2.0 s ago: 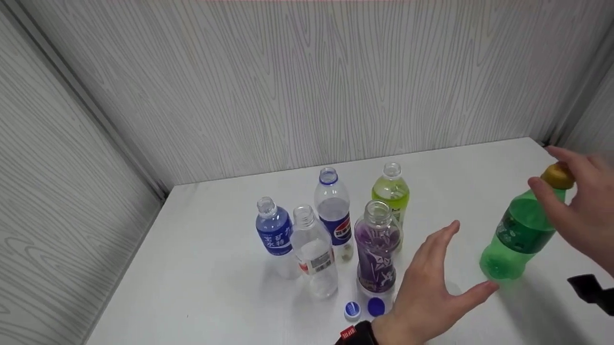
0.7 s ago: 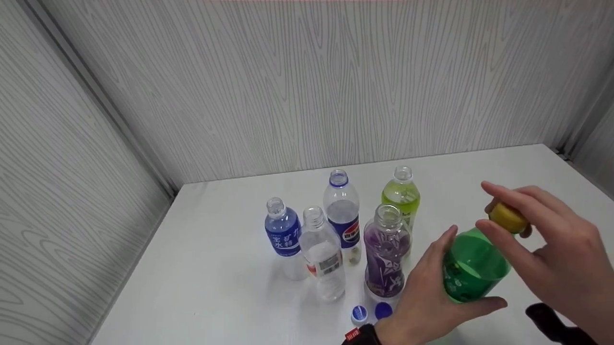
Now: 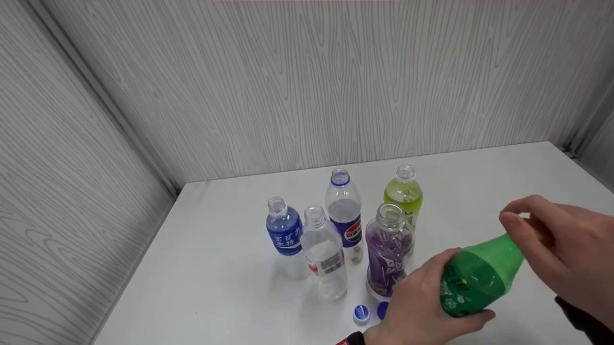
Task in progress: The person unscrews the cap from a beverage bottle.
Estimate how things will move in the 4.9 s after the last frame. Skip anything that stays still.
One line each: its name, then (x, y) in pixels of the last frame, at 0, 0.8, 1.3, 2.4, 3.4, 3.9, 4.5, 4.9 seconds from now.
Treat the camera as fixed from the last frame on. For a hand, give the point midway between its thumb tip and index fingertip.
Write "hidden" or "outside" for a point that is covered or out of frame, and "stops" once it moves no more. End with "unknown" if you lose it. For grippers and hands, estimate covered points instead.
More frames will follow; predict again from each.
green Sprite bottle: (469, 287) (472, 304) (466, 311) (469, 294) (470, 318) (474, 298) (471, 308) (470, 316)
yellow bottle cap: (538, 231) hidden hidden (550, 245) hidden (551, 244) hidden hidden
left hand: (474, 274) (481, 301) (472, 310) (478, 286) (474, 314) (482, 291) (480, 308) (473, 315)
right hand: (500, 210) (531, 238) (535, 256) (531, 231) unknown

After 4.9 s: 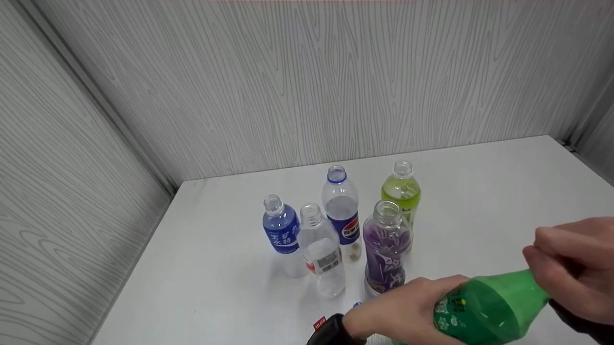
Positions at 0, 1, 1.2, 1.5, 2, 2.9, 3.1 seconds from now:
green Sprite bottle: (468, 313) (471, 296) (471, 301) (471, 309) (473, 317) (467, 298) (468, 311)
left hand: (471, 313) (481, 290) (481, 298) (477, 308) (477, 315) (478, 297) (475, 307)
right hand: (546, 255) (534, 232) (531, 235) (531, 245) (532, 257) (532, 227) (533, 235)

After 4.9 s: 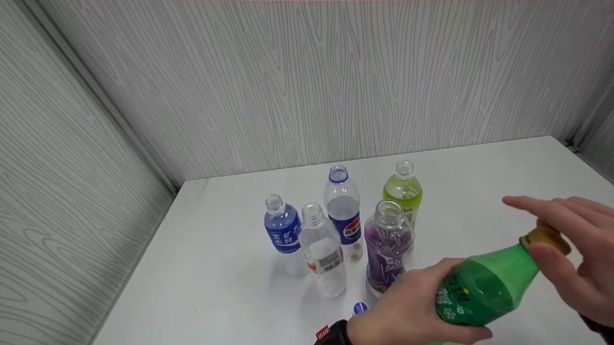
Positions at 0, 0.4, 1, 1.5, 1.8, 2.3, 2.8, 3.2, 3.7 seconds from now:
green Sprite bottle: (465, 296) (465, 289) (460, 309) (458, 286) (460, 284) (460, 295) (461, 284) (459, 281) (461, 286)
yellow bottle cap: (550, 241) (551, 245) (540, 236) (530, 228) hidden hidden hidden (549, 242) hidden
left hand: (479, 292) (473, 283) (466, 308) (469, 283) (466, 278) (472, 292) (469, 279) (461, 273) (468, 281)
right hand: (503, 214) (507, 223) (503, 238) (515, 207) (512, 223) (511, 229) (512, 204) (513, 227) (513, 220)

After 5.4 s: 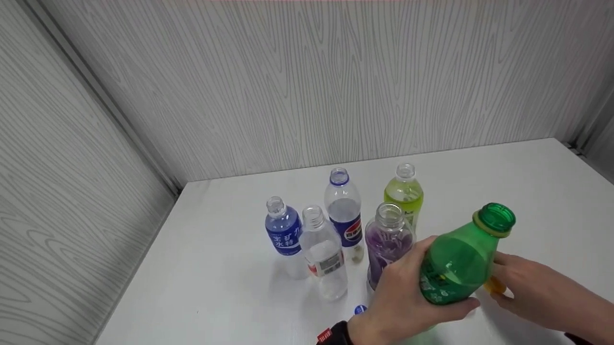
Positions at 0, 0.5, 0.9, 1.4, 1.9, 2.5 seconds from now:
green Sprite bottle: (448, 275) (449, 276) (449, 276) (452, 278) (465, 274) (479, 242)
yellow bottle cap: (495, 285) (490, 298) stops
left hand: (457, 263) (457, 264) (457, 264) (460, 267) (471, 260) (475, 228)
right hand: (476, 284) (469, 289) (468, 289) (488, 248) (495, 218) (491, 187)

